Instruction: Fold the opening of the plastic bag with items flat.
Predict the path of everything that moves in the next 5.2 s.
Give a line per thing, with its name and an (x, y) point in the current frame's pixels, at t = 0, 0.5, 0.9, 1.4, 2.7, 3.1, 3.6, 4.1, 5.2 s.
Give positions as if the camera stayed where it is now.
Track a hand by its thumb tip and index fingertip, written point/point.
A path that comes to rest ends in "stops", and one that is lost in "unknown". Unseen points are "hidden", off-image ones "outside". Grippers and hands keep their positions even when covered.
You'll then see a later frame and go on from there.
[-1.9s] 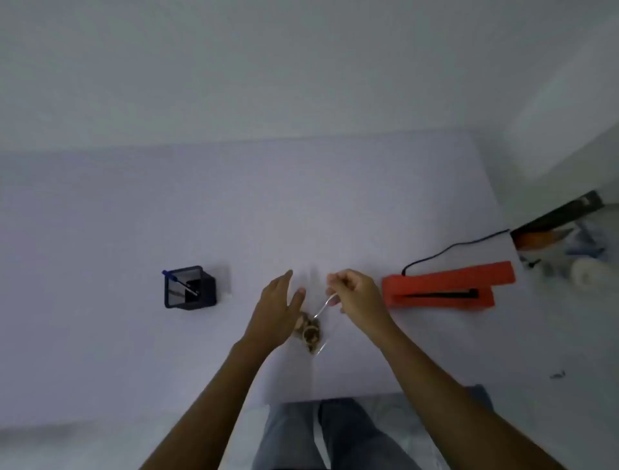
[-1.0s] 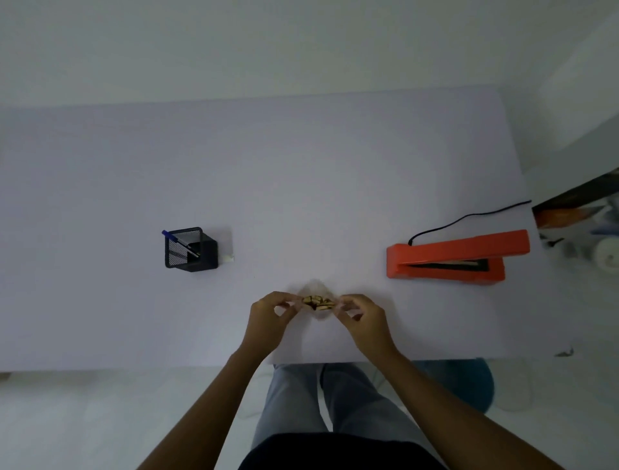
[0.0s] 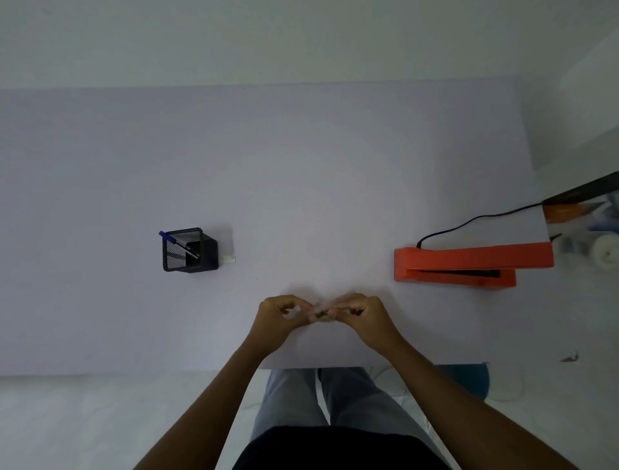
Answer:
clear plastic bag of dried pieces: (321, 313) (319, 312) (319, 308) (317, 316) (330, 311) (320, 307) (323, 299) (323, 307) (322, 299)
left hand: (313, 315)/(312, 307) (316, 312)/(315, 306) (303, 299)/(304, 300) (300, 304)/(299, 311) (354, 330)/(322, 313) (363, 347)/(339, 305) (365, 348)/(342, 307) (366, 344)/(342, 306) (362, 348)/(339, 307)
right hand: (330, 314)/(328, 308) (325, 312)/(324, 305) (334, 302)/(332, 300) (338, 308)/(335, 309) (357, 278)/(350, 289) (337, 282)/(323, 292) (340, 257)/(326, 268) (321, 274)/(309, 285) (318, 239)/(308, 251)

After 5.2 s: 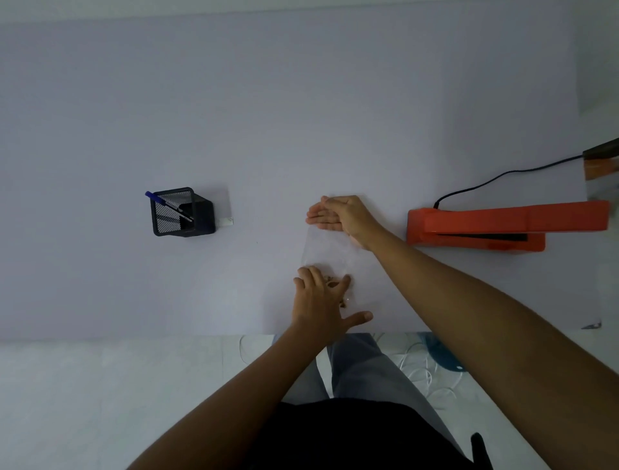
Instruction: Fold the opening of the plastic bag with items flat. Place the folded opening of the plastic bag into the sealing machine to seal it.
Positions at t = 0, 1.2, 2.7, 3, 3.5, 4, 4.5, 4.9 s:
clear plastic bag of dried pieces: (327, 264) (329, 271) (321, 282) (344, 269) (426, 292) (483, 274) stops
left hand: (369, 314)/(345, 272) (377, 320)/(351, 270) (318, 266)/(300, 234) (330, 256)/(334, 264) (422, 268)/(423, 276) (472, 252)/(473, 258) (469, 240)/(469, 242) (465, 239)/(470, 241)
right hand: (323, 198)/(312, 212) (332, 244)/(319, 256) (342, 269)/(344, 262) (367, 267)/(369, 259) (453, 286)/(446, 283) (511, 258)/(501, 261) (509, 245)/(499, 252) (507, 245)/(499, 252)

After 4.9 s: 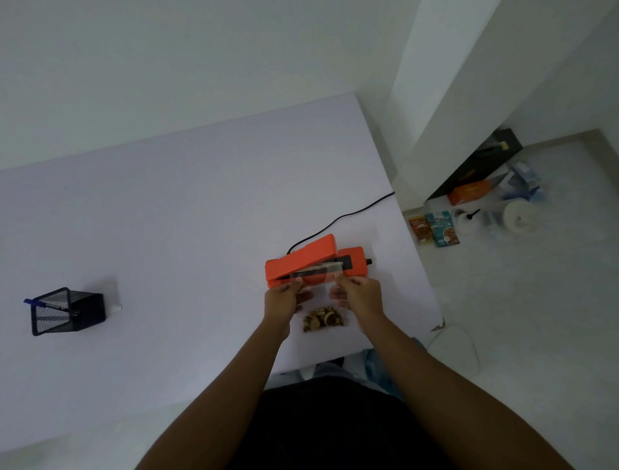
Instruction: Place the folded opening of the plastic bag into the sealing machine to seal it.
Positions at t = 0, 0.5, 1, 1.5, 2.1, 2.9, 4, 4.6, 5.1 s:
right hand: (336, 276)/(335, 283) (335, 276)/(337, 286) (339, 278)/(339, 286) (338, 276)/(337, 287) (339, 274)/(337, 285) (325, 242)/(337, 235) (356, 253)/(373, 254) stops

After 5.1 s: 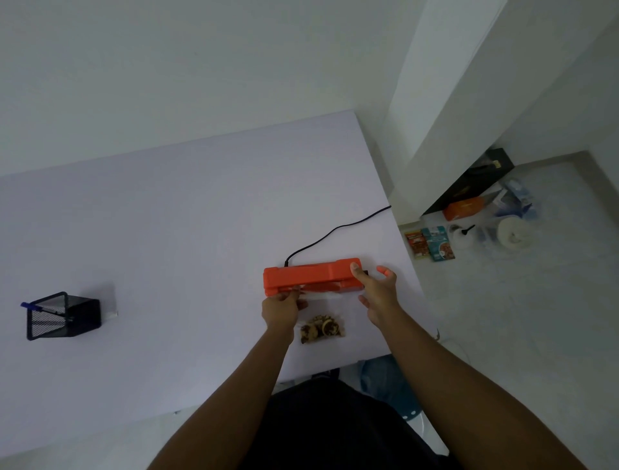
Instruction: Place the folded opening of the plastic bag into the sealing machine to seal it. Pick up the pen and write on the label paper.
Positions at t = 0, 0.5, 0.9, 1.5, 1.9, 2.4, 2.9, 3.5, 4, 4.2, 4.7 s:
clear plastic bag of dried pieces: (321, 314) (321, 314) (321, 314) (320, 314) (319, 313) (314, 307) (322, 297) (287, 306) (171, 332) (169, 322) (182, 317)
left hand: (297, 289)/(300, 296) (297, 289)/(300, 296) (297, 289)/(300, 296) (295, 290)/(296, 296) (296, 291)/(293, 293) (292, 286)/(295, 288) (311, 267)/(314, 270) (260, 290)/(266, 290) (129, 316)/(147, 314) (142, 316)/(148, 313) (151, 328)/(153, 316)
right hand: (353, 264)/(374, 268) (353, 265)/(374, 267) (353, 264)/(375, 267) (333, 252)/(335, 250) (300, 249)/(289, 239) (347, 290)/(349, 263) (348, 289)/(349, 265) (302, 329)/(293, 308) (188, 331)/(187, 325) (179, 324)/(177, 320) (190, 327)/(196, 324)

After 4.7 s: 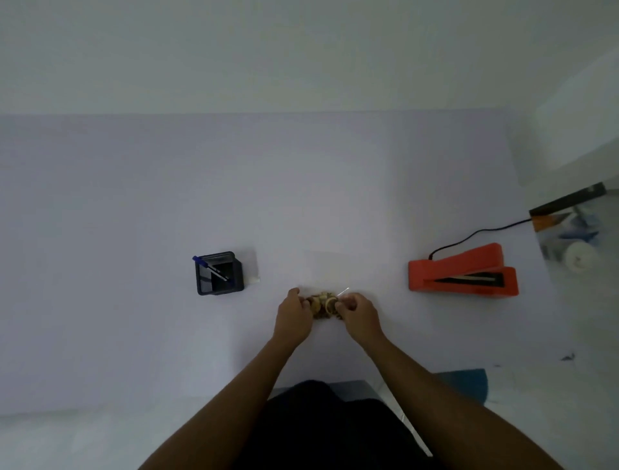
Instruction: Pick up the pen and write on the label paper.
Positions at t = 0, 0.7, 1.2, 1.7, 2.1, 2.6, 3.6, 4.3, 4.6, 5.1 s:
black mesh pen holder: (220, 274) (220, 274) (215, 268) (204, 232) (208, 216) stops
blue pen: (210, 268) (210, 268) (205, 261) (241, 228) (263, 255) (257, 249) (281, 257) (283, 270) (274, 268) (263, 278)
small blue pen cap: hidden hidden hidden (264, 212) (227, 256) (219, 257) (206, 271) (209, 273) stops
left hand: (303, 301)/(296, 288) (212, 273)/(208, 277) (202, 279)/(202, 289) (183, 238)/(170, 253) (186, 221)/(171, 235) (225, 260)/(226, 262) (207, 272)/(206, 272) (224, 279)/(220, 263) (243, 290)/(242, 283) (238, 295)/(239, 292)
right hand: (337, 306)/(339, 304) (270, 276)/(262, 273) (217, 282)/(212, 281) (243, 244)/(244, 213) (257, 232)/(237, 258) (249, 232)/(232, 253) (274, 249)/(264, 264) (275, 257)/(261, 269) (257, 255)/(253, 259) (247, 265)/(247, 272)

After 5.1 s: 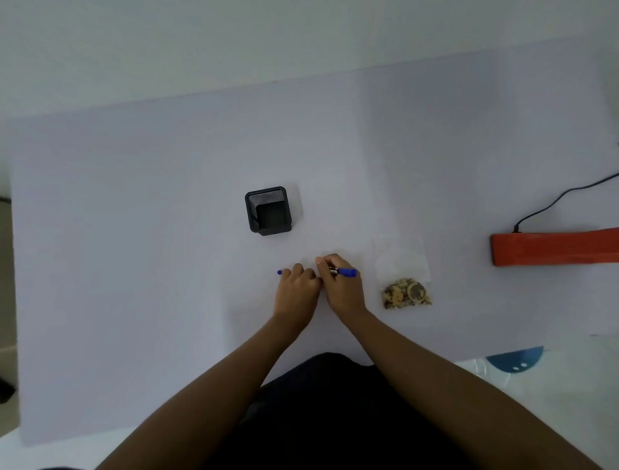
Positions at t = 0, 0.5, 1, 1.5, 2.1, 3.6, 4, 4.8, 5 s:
right hand: (320, 260)/(319, 267) (324, 269)/(322, 280) (324, 269)/(325, 281) (327, 269)/(327, 281) (331, 270)/(331, 283) (335, 271)/(333, 282) stops

